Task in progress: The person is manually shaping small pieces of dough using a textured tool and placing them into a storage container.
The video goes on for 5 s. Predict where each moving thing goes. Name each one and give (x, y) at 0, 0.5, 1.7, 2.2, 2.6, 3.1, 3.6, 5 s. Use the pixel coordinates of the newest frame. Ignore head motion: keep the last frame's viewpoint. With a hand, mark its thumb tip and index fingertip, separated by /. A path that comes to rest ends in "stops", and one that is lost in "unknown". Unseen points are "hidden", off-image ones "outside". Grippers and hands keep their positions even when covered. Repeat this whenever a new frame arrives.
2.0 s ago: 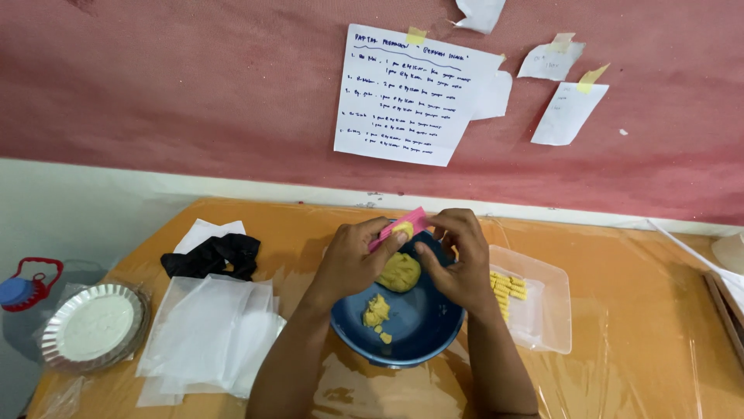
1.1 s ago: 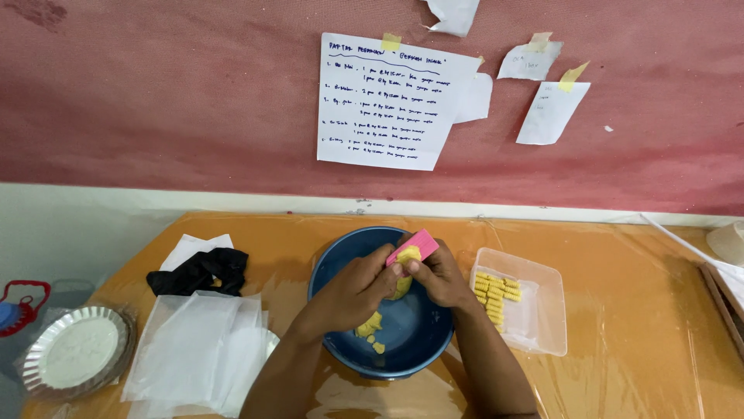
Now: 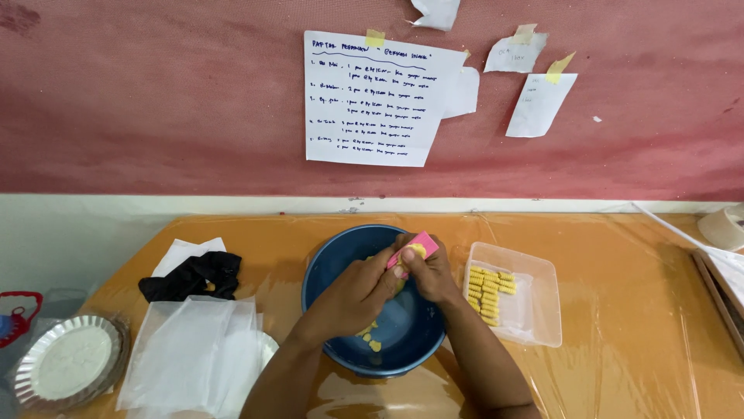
pink ridged dough paddle: (415, 249) (417, 250) (400, 254) (399, 252) (403, 250) (409, 259) (410, 259) (420, 248)
left hand: (401, 263)/(408, 278) (405, 260)/(408, 276) (388, 263)/(384, 289) (384, 261)/(382, 289) (381, 271)/(386, 265) (382, 285)/(392, 275) (384, 286)/(395, 274) (386, 269)/(395, 278)
right hand: (403, 246)/(399, 270) (410, 244)/(401, 271) (417, 236)/(404, 260) (409, 238)/(415, 257) (424, 238)/(410, 260) (411, 243)/(408, 273) (403, 251)/(390, 269) (415, 238)/(408, 259)

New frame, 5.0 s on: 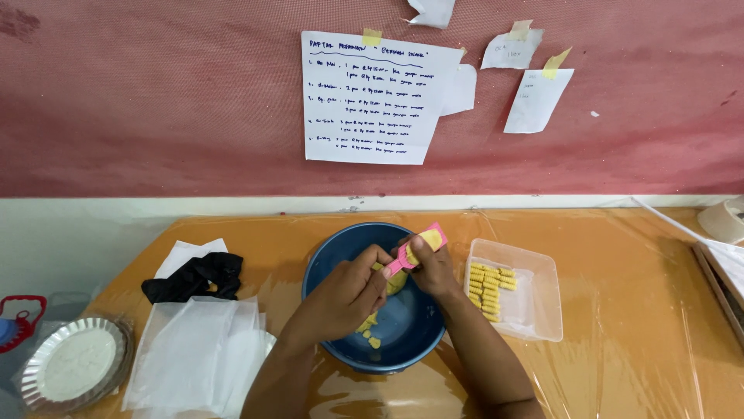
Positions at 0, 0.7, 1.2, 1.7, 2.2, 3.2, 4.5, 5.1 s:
pink ridged dough paddle: (420, 246) (420, 242) (415, 238) (416, 238) (416, 236) (411, 238) (405, 231) (371, 232)
small piece of yellow dough: (423, 243) (423, 241) (417, 236) (418, 237) (416, 236) (411, 237) (407, 230) (371, 232)
left hand: (386, 267)/(394, 276) (387, 269)/(391, 275) (387, 264)/(389, 273) (386, 262)/(392, 266) (387, 264)/(393, 265) (378, 259)/(388, 265) (397, 244)/(394, 245) (370, 248)/(358, 211)
right hand: (414, 236)/(408, 258) (405, 240)/(408, 265) (401, 238)/(406, 261) (404, 238)/(405, 259) (398, 240)/(405, 264) (407, 245)/(395, 261) (410, 244)/(389, 252) (381, 262)/(380, 274)

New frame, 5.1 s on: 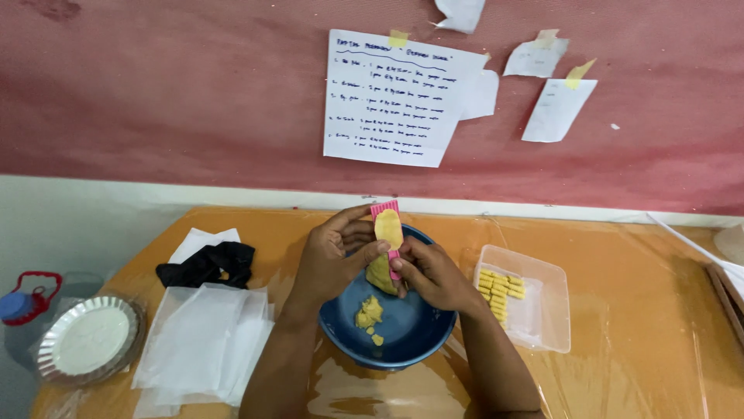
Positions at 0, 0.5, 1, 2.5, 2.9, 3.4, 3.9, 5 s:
pink ridged dough paddle: (388, 229) (370, 237) (368, 240) (377, 243) (382, 247) (389, 238) stops
small piece of yellow dough: (388, 229) (371, 240) (371, 244) (377, 244) (382, 250) (389, 238) stops
left hand: (387, 245)/(376, 208) (384, 237)/(385, 228) (384, 247)/(375, 217) (392, 249)/(385, 220) (380, 231)/(379, 222) (380, 232)/(376, 229) (381, 222)/(383, 224) (379, 225)/(381, 218)
right hand: (396, 259)/(394, 270) (388, 261)/(388, 273) (391, 262)/(387, 274) (392, 253)/(392, 270) (393, 254)/(396, 272) (401, 245)/(402, 269) (404, 243)/(403, 265) (407, 243)/(410, 267)

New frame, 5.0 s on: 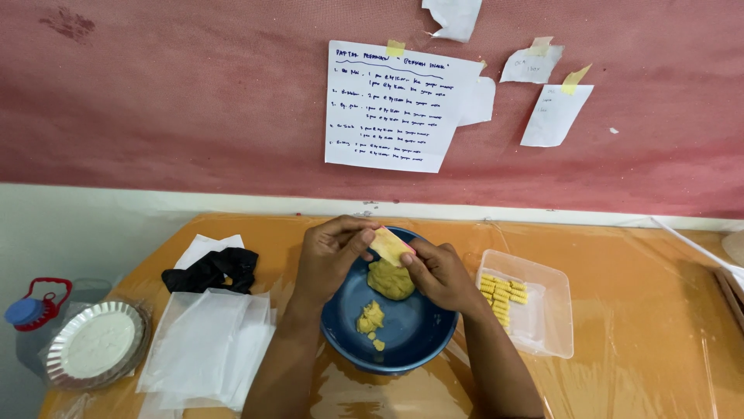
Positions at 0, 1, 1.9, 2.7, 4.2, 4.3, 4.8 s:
pink ridged dough paddle: (391, 246) (392, 263) (404, 247) (420, 242) (401, 233) (397, 231) (382, 226)
small piece of yellow dough: (391, 246) (392, 265) (404, 248) (420, 242) (401, 233) (397, 231) (380, 224)
left hand: (375, 231)/(378, 224) (377, 244)/(380, 248) (378, 241)/(381, 237) (400, 254)/(404, 253) (398, 238)/(400, 245) (394, 237)/(393, 248) (378, 225)/(384, 244)
right hand: (404, 249)/(407, 273) (409, 266)/(413, 285) (416, 251)/(419, 270) (433, 250)/(427, 271) (415, 241)/(407, 265) (415, 244)/(408, 265) (407, 254)/(400, 263)

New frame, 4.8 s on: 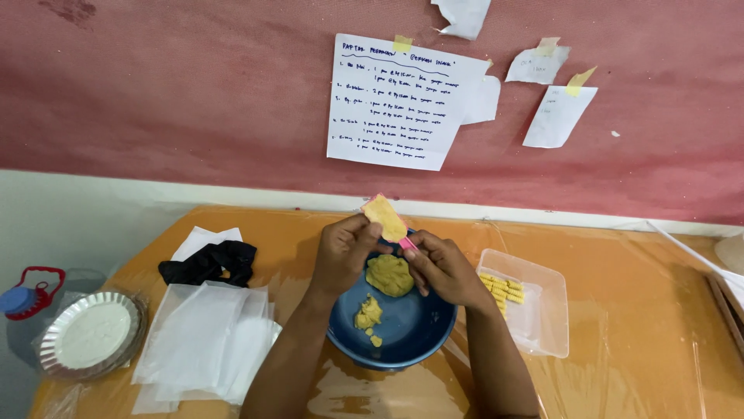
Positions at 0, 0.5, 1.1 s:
pink ridged dough paddle: (387, 221) (376, 229) (375, 230)
small piece of yellow dough: (385, 219) (374, 227) (373, 228)
left hand: (384, 220)/(388, 239) (381, 222)/(370, 254) (389, 229)/(394, 233)

